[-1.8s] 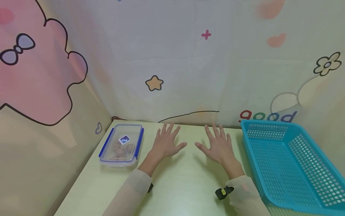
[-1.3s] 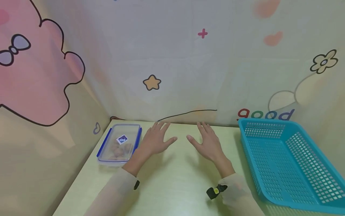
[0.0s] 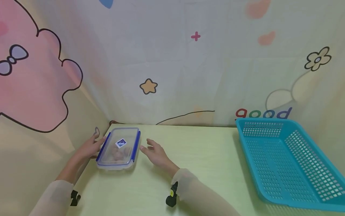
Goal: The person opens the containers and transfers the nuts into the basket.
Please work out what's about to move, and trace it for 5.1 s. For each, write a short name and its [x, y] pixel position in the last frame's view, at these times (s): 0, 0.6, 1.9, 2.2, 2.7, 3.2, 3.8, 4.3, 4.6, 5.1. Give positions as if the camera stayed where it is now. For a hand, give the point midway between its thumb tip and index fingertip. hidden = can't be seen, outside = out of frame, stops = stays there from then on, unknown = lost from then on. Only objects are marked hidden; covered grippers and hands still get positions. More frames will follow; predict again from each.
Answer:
clear plastic container with blue latches: [119, 152] [119, 152] [159, 143] [176, 146] [190, 150] [193, 153] stops
clear lid with blue rim and label: [120, 145] [119, 145] [160, 137] [176, 139] [190, 144] [193, 146] stops
left hand: [109, 134] [113, 140] [149, 131] [164, 134] [176, 137] [178, 139] stops
right hand: [148, 140] [140, 145] [175, 135] [191, 139] [205, 142] [208, 145] [207, 136] [205, 134] [206, 134] [208, 135]

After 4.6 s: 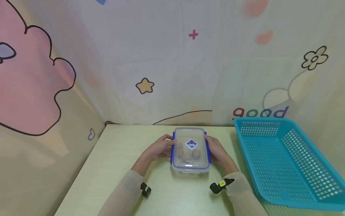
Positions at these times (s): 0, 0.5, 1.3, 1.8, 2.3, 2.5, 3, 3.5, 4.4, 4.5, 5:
right hand: [203, 133] [206, 135] [202, 137] [202, 137] [202, 137] [202, 137] [204, 138] [204, 143] stops

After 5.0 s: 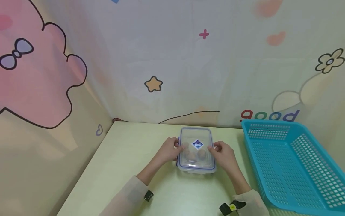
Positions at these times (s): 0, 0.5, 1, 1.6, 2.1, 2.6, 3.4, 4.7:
clear lid with blue rim and label: [197, 148] [197, 146] [188, 141] [167, 133] [158, 128] [153, 124] [144, 140] [143, 150]
left hand: [183, 143] [183, 140] [174, 135] [155, 128] [144, 120] [138, 116] [134, 133] [133, 143]
right hand: [210, 144] [212, 142] [204, 138] [184, 131] [175, 128] [175, 125] [164, 137] [162, 153]

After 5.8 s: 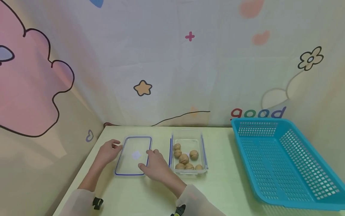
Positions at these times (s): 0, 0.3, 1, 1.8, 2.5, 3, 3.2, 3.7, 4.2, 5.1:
walnut: [177, 147] [177, 147] [177, 147] [177, 147] [177, 147] [177, 147] [177, 148] [177, 148] [176, 143] [219, 132]
left hand: [127, 142] [142, 137] [169, 138] [175, 135] stops
right hand: [147, 155] [156, 152] [182, 141] [179, 140] [179, 142] [178, 144] [178, 145] [179, 144] [179, 141] [220, 132]

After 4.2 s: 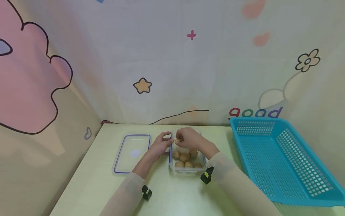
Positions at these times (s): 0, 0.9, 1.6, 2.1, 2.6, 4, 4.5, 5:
walnut: [177, 142] [224, 129] [259, 147] [256, 154] [277, 155] stops
right hand: [179, 140] [220, 131] [249, 145] [247, 152] [247, 151] [185, 145] [181, 145] [179, 145]

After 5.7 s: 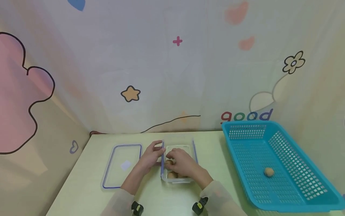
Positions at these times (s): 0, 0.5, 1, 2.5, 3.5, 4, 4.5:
walnut: [169, 164] [168, 164] [169, 162] [240, 157] [247, 155] [251, 174] [251, 174]
right hand: [169, 159] [168, 160] [169, 159] [235, 153] [242, 151] [240, 148] [201, 151]

